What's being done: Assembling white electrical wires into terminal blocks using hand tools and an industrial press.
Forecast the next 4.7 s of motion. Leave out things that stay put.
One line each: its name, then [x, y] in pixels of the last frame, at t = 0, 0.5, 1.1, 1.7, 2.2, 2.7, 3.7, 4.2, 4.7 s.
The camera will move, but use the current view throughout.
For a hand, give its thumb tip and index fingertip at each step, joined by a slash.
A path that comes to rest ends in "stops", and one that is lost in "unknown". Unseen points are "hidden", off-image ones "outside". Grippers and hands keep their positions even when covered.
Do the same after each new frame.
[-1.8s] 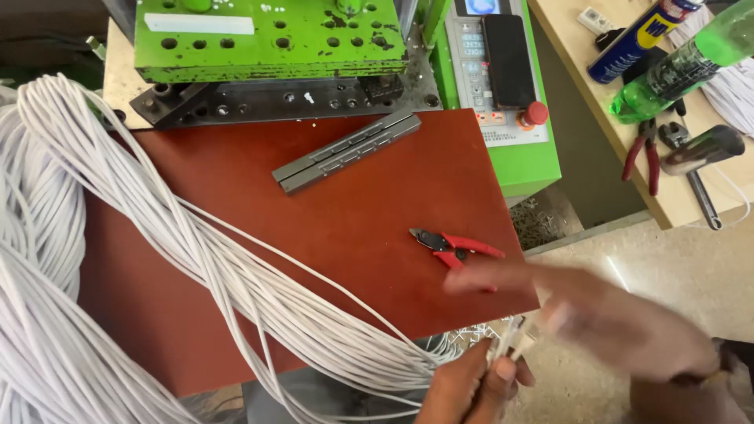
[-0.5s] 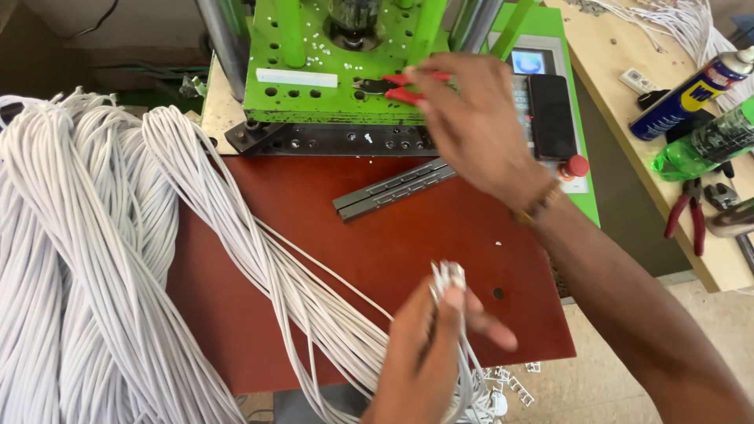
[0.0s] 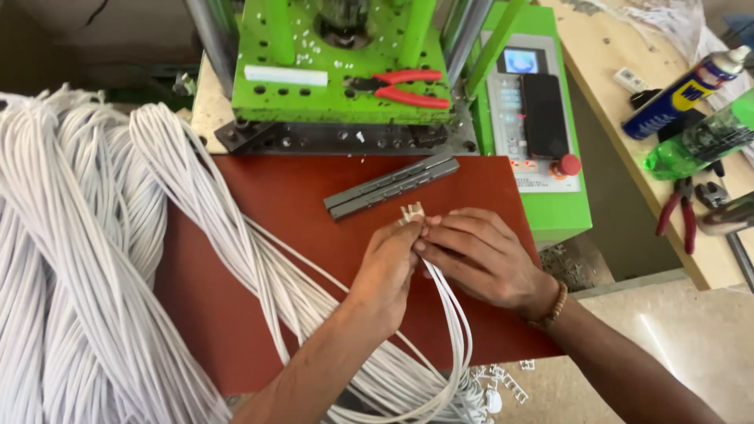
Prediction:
slotted metal fixture bar: [395, 192] [391, 188] [410, 207] [404, 213] [406, 219] [396, 220] [392, 221] [399, 223] [407, 218]
bunch of four white wires: [455, 324] [502, 282] [502, 281] [462, 300] [461, 296] [458, 292] [460, 291] stops
left hand: [414, 218]/[428, 232] [357, 238]/[369, 196] [385, 228]/[387, 220] [380, 254]/[384, 225] [380, 252]/[385, 220] [375, 254]/[385, 224] [366, 256]/[378, 229] [363, 253]/[381, 229] [364, 249]/[378, 228]
right hand: [435, 264]/[421, 242] [448, 209]/[449, 197] [439, 212]/[438, 203] [401, 241]/[393, 226] [398, 229]/[394, 216] [404, 231]/[394, 215] [405, 229]/[398, 214] [413, 233]/[404, 221] [431, 221]/[423, 206]

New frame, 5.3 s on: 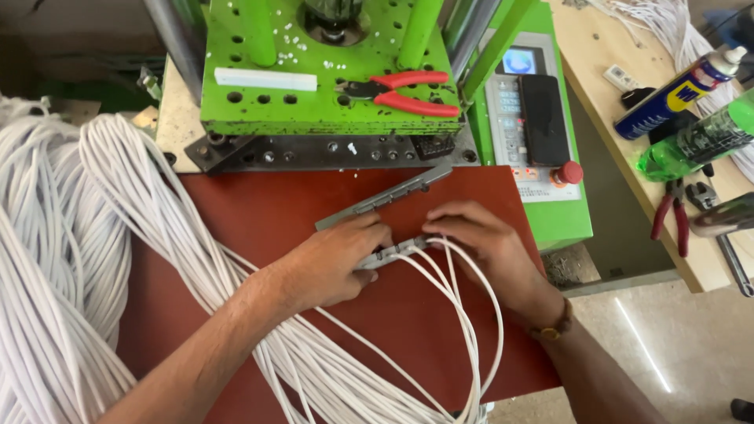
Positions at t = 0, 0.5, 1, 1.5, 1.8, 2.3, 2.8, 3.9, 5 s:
red-handled flush cutters: [396, 91] [396, 91] [396, 91] [396, 91] [396, 91] [396, 91] [425, 56] [362, 102] [359, 92]
slotted metal fixture bar: [418, 244] [422, 244] [422, 244] [423, 242] [415, 249] [414, 252] [412, 247] [361, 257] [361, 257]
bunch of four white wires: [476, 324] [478, 321] [475, 324] [472, 323] [470, 333] [459, 333] [460, 329] [388, 290] [388, 290]
left hand: [368, 279]/[382, 255] [365, 280]/[380, 259] [366, 280]/[379, 258] [369, 280]/[384, 251] [362, 281]/[375, 256] [355, 285]/[370, 259] [350, 277]/[366, 254] [322, 164]/[312, 154] [310, 153]/[301, 137]
right hand: [441, 250]/[429, 228] [452, 238]/[448, 226] [461, 244]/[452, 237] [453, 245]/[445, 235] [469, 207]/[463, 190] [496, 127]/[513, 87] [430, 114]/[475, 34] [369, 86]/[370, 117] [355, 53]/[348, 80]

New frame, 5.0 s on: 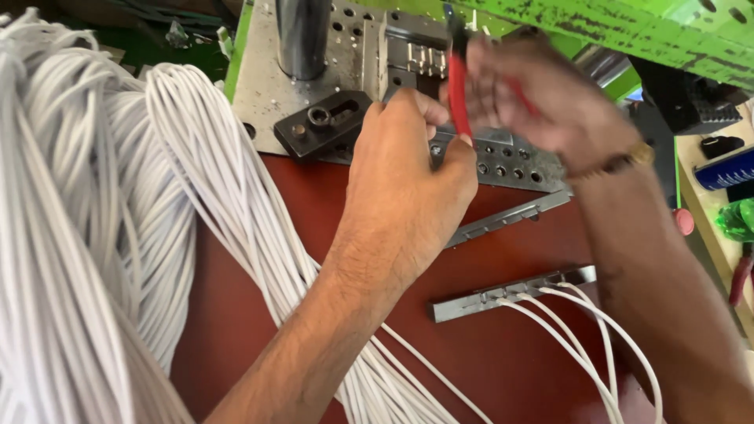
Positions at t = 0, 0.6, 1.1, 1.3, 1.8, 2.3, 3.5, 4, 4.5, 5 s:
red-handled flush cutters: [477, 77] [466, 204] [458, 205] [462, 195] [475, 186] [472, 78] [484, 73] [470, 68] stops
left hand: [458, 143]/[435, 120] [418, 25]/[434, 19] [421, 9]/outside [438, 8]/outside [426, 19]/[415, 2] outside/[460, 5] [451, 8]/[455, 24] outside [455, 5]/[464, 6] [449, 3]/[459, 2]
right hand: [487, 27]/[466, 60] [461, 196]/[447, 185] [461, 192]/[446, 180] [465, 185]/[450, 169] [480, 167]/[472, 167] [483, 53]/[470, 52] [492, 28]/[473, 24] [488, 39]/[469, 31] [496, 39]/[471, 29] [495, 41]/[466, 27]

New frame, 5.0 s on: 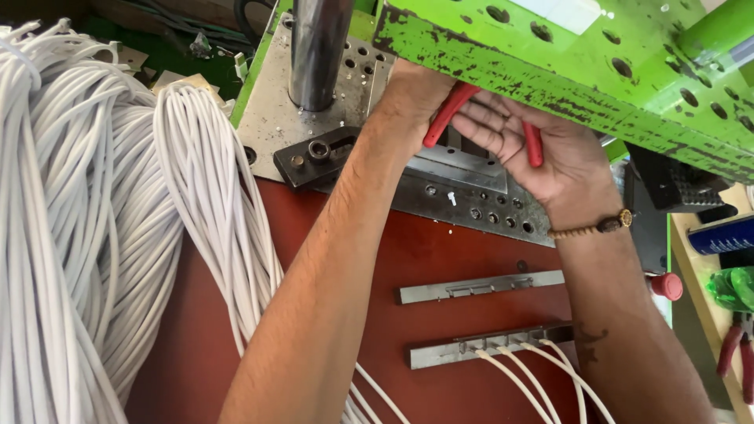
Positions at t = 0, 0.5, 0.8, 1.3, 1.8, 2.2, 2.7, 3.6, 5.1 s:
red-handled flush cutters: [485, 114] [484, 115] [487, 116] [488, 114] [489, 115] [488, 120] [491, 127] [482, 172] outside
bunch of four white wires: [556, 389] [556, 389] [556, 389] [556, 389] [556, 389] [556, 389] [556, 389] [556, 389] outside
left hand: [471, 48]/[481, 48] [472, 53]/[481, 54] [479, 53]/[487, 52] [475, 52]/[481, 52] [479, 54]/[484, 53] [469, 59]/[484, 67] [465, 54]/[474, 61] [463, 102]/[468, 115] outside
right hand: [514, 93]/[486, 74] [507, 93]/[483, 76] [511, 91]/[486, 73] [523, 92]/[489, 68] [534, 92]/[499, 71] [528, 83]/[491, 72] [530, 62]/[471, 72] [484, 139]/[457, 144] outside/[645, 419]

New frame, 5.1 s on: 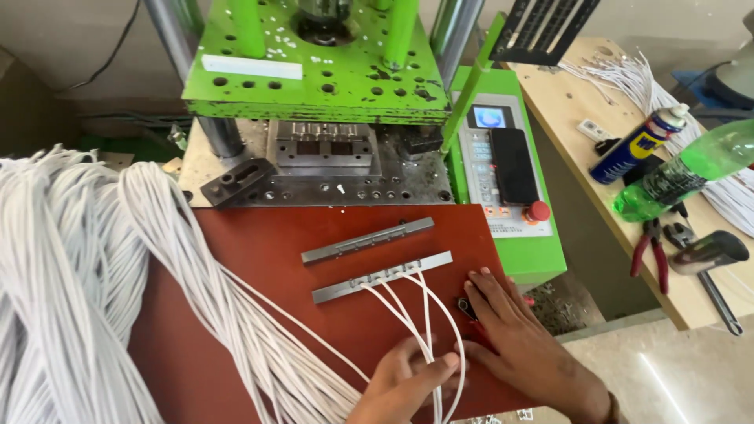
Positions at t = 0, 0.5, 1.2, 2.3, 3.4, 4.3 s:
slotted metal fixture bar: [382, 277] [369, 284] [346, 225] [342, 170] hidden hidden
bunch of four white wires: [426, 347] [422, 361] [381, 305] [349, 245] [359, 248] [361, 262]
left hand: [446, 353]/[416, 341] [458, 366]/[460, 373] [389, 293]/[410, 301] [321, 168]/[341, 179] [301, 165]/[320, 181] [317, 187]/[315, 156]
right hand: [468, 331]/[470, 279] [423, 277]/[410, 259] [412, 232]/[390, 211] [361, 169]/[356, 165] [314, 168]/[304, 161] [331, 181]/[328, 152]

